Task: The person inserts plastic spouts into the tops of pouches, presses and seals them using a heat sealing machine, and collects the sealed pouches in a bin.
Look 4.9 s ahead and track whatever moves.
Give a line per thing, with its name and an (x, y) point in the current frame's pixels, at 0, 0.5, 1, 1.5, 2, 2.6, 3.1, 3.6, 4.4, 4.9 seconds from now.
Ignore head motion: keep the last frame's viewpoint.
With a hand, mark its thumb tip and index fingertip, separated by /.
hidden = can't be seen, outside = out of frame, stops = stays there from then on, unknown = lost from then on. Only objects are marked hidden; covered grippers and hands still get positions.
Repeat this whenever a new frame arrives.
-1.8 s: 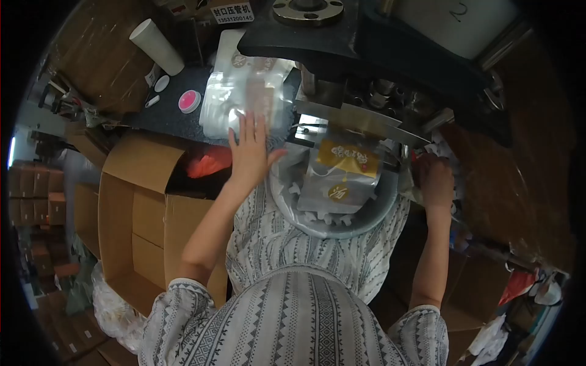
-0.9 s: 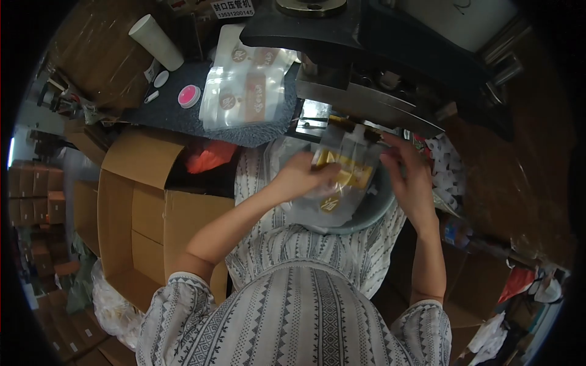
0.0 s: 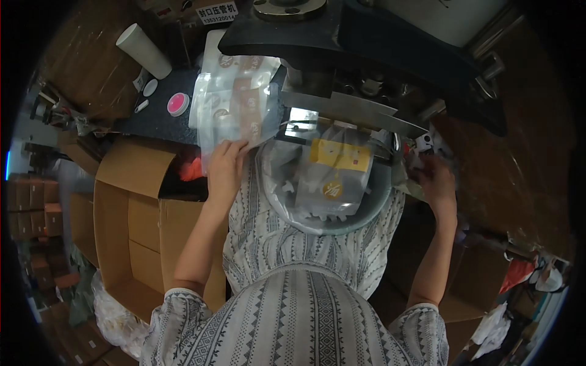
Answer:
clear pouch with yellow label: (229, 126) (269, 156) (331, 181) (332, 174) hidden hidden hidden hidden hidden hidden
clear pouch with yellow label: hidden (231, 111) (231, 111) (235, 123) (280, 166) (331, 176) (334, 173) hidden hidden hidden
clear pouch with yellow label: hidden hidden hidden hidden (226, 96) (226, 96) (232, 105) (256, 153) (333, 174) (335, 174)
clear pouch with yellow label: hidden hidden hidden hidden hidden hidden hidden (231, 107) (231, 107) (239, 144)
white plastic spout: hidden (371, 163) (351, 130) hidden hidden hidden hidden hidden hidden hidden
left hand: (243, 153)/(244, 139) (266, 165)/(268, 158) (328, 168)/(325, 176) (256, 140)/(247, 124) (260, 170)/(259, 164) (321, 152)/(322, 156) (249, 110)/(227, 91) (255, 160)/(256, 154) (306, 133)/(308, 132) (245, 157)/(245, 153)
right hand: (420, 173)/(422, 158) (380, 164)/(381, 154) (380, 159)/(386, 148) (416, 158)/(415, 152) (338, 159)/(341, 145) (419, 151)/(424, 139) (416, 152)/(414, 139) (374, 164)/(379, 159) (423, 147)/(424, 133) (407, 164)/(416, 154)

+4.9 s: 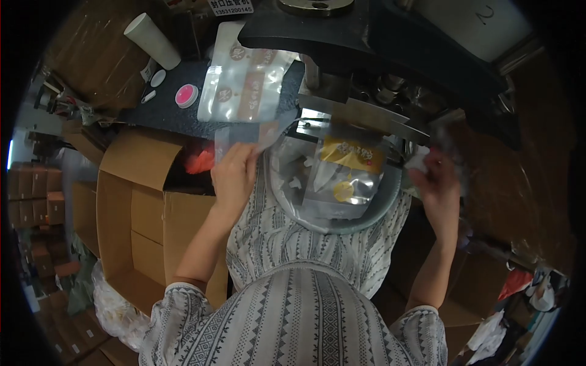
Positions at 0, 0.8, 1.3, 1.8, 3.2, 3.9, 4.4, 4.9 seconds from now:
clear pouch with yellow label: (249, 139) (302, 167) (343, 177) (343, 175) hidden hidden hidden hidden
clear pouch with yellow label: (238, 90) (238, 90) (238, 90) (242, 121) (343, 169) hidden hidden hidden
clear pouch with yellow label: hidden hidden hidden hidden (250, 146) (341, 176) (343, 174) hidden
clear pouch with yellow label: hidden hidden hidden hidden (238, 90) (238, 90) (247, 90) (247, 116)
white plastic spout: (418, 160) (353, 172) hidden hidden hidden hidden hidden hidden
left hand: (255, 153)/(255, 149) (304, 183)/(302, 179) (341, 143)/(341, 153) (250, 146)/(247, 144) (253, 157)/(253, 149) (345, 147)/(346, 155) (241, 92)/(221, 77) (265, 146)/(266, 123)
right hand: (418, 169)/(427, 158) (365, 178)/(360, 164) (411, 164)/(415, 148) (422, 173)/(426, 158) (424, 173)/(430, 164) (395, 171)/(402, 153) (442, 184)/(446, 179) (447, 168)/(448, 165)

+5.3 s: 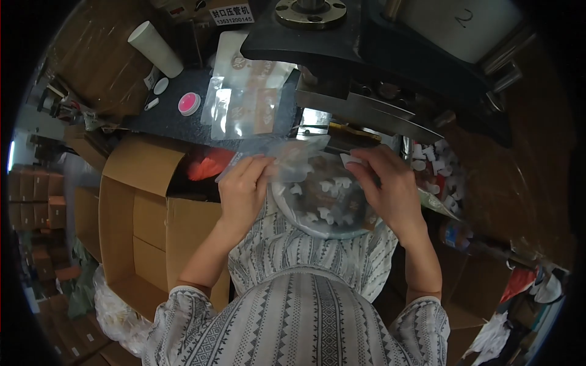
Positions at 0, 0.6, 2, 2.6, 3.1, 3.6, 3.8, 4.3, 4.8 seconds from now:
clear pouch with yellow label: (275, 157) (345, 182) hidden hidden hidden hidden hidden hidden hidden
clear pouch with yellow label: hidden hidden (239, 96) (252, 139) (330, 186) (340, 180) (343, 178) hidden hidden
stack of clear printed pouches: (245, 59) (245, 59) (245, 59) (245, 59) (245, 59) (245, 59) (249, 67) (244, 83) (245, 89)
white plastic spout: hidden hidden hidden (430, 163) (356, 171) hidden hidden hidden hidden
left hand: (267, 168)/(269, 159) (343, 152)/(343, 162) (285, 116)/(278, 109) (250, 158)/(253, 151) (320, 194)/(317, 190) (325, 146)/(328, 149) (259, 67)/(253, 54) (267, 88)/(246, 74) (259, 164)/(261, 154)
right hand: (355, 169)/(358, 155) (419, 164)/(422, 153) (422, 155)/(425, 145) (424, 167)/(430, 158) (352, 191)/(351, 165) (419, 188)/(423, 174) (447, 192)/(448, 180) (428, 179)/(430, 176) (411, 176)/(413, 164)

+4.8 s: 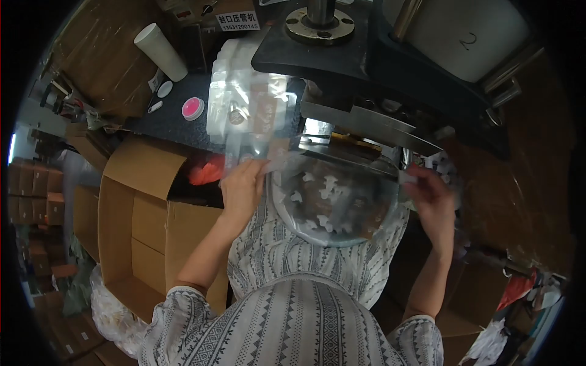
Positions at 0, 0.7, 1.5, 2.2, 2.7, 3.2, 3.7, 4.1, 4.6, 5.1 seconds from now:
clear pouch with yellow label: (256, 151) (342, 190) (345, 182) hidden hidden hidden hidden hidden hidden hidden
clear pouch with yellow label: hidden (248, 112) (258, 124) (303, 181) (343, 191) (340, 187) hidden hidden hidden hidden
clear pouch with yellow label: hidden hidden hidden hidden hidden hidden hidden hidden (249, 133) (271, 172)
bunch of spouted pouches: hidden hidden (338, 216) (338, 216) (338, 216) (324, 208) (331, 200) stops
white plastic spout: (407, 178) (384, 163) (357, 146) hidden hidden hidden hidden hidden hidden hidden
white plastic spout: hidden hidden hidden hidden hidden hidden hidden hidden (433, 182) (341, 178)
left hand: (262, 172)/(264, 162) (344, 159)/(345, 168) (275, 158)/(266, 130) (306, 201)/(309, 198) (344, 166)/(343, 171) (313, 215)/(313, 207) (308, 216)/(306, 208) (313, 239)/(311, 234) (258, 166)/(256, 150) (274, 184)/(275, 177)
right hand: (411, 187)/(413, 175) (411, 191)/(416, 173) (425, 179)/(427, 171) (352, 197)/(350, 179) (373, 241)/(375, 228) (322, 224)/(327, 205) (319, 259)/(319, 253) (419, 163)/(418, 153) (430, 186)/(436, 174) (350, 187)/(346, 170)

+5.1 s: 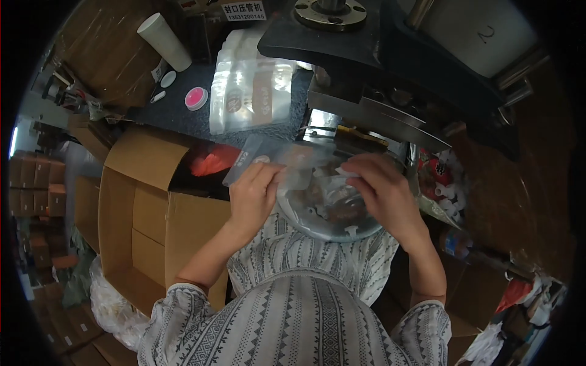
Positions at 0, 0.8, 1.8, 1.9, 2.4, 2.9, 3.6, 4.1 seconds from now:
clear pouch with yellow label: (275, 163) (348, 184) hidden hidden hidden hidden hidden hidden
clear pouch with yellow label: hidden (249, 101) (347, 182) (347, 185) (348, 183) hidden hidden hidden
clear pouch with yellow label: hidden hidden (250, 98) (250, 98) (251, 124) (286, 163) (346, 186) (348, 185)
clear pouch with yellow label: hidden hidden hidden hidden hidden (252, 95) (252, 95) (255, 127)
left hand: (277, 176)/(278, 169) (317, 128)/(305, 121) (355, 157)/(352, 165) (353, 153)/(354, 162) (271, 157)/(269, 129) (280, 173)/(285, 165) (341, 160)/(338, 162) (271, 153)/(269, 139)
right hand: (355, 181)/(352, 163) (439, 191)/(441, 181) (412, 190)/(419, 170) (436, 190)/(443, 176) (439, 193)/(446, 188) (392, 181)/(397, 162) (430, 163)/(437, 148) (429, 176)/(434, 168)

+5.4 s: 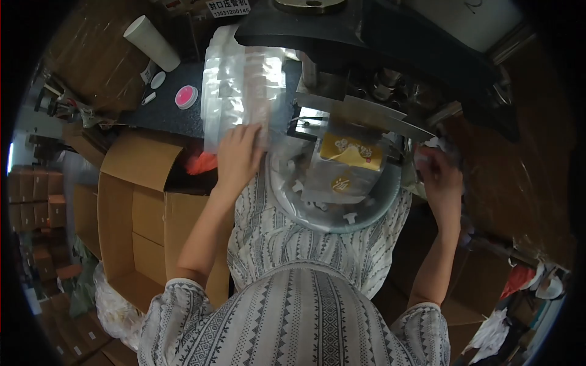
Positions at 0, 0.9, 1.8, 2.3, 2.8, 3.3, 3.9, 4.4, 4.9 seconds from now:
clear pouch with yellow label: (240, 117) (341, 176) hidden hidden hidden hidden hidden hidden hidden
clear pouch with yellow label: hidden (240, 102) (312, 175) (338, 183) (344, 169) (344, 169) hidden hidden hidden
clear pouch with yellow label: hidden hidden hidden hidden hidden (244, 112) (240, 115) (299, 167) (341, 174)
white plastic spout: hidden hidden (349, 171) (364, 150) (358, 136) (353, 125) hidden hidden hidden
white plastic spout: hidden hidden hidden hidden hidden hidden (345, 154) (337, 173) hidden
left hand: (260, 143)/(254, 125) (339, 141)/(334, 147) (301, 188)/(305, 184) (339, 184)/(333, 185) (295, 114)/(298, 119) (266, 107)/(244, 86) (252, 136)/(257, 126) (303, 185)/(306, 178) (327, 140)/(327, 142)
right hand: (425, 166)/(423, 157) (431, 149)/(432, 138) (354, 181)/(349, 163) (376, 165)/(381, 146) (425, 139)/(424, 129) (427, 154)/(429, 146) (346, 164)/(349, 146) (344, 182)/(338, 160) (434, 160)/(437, 150)

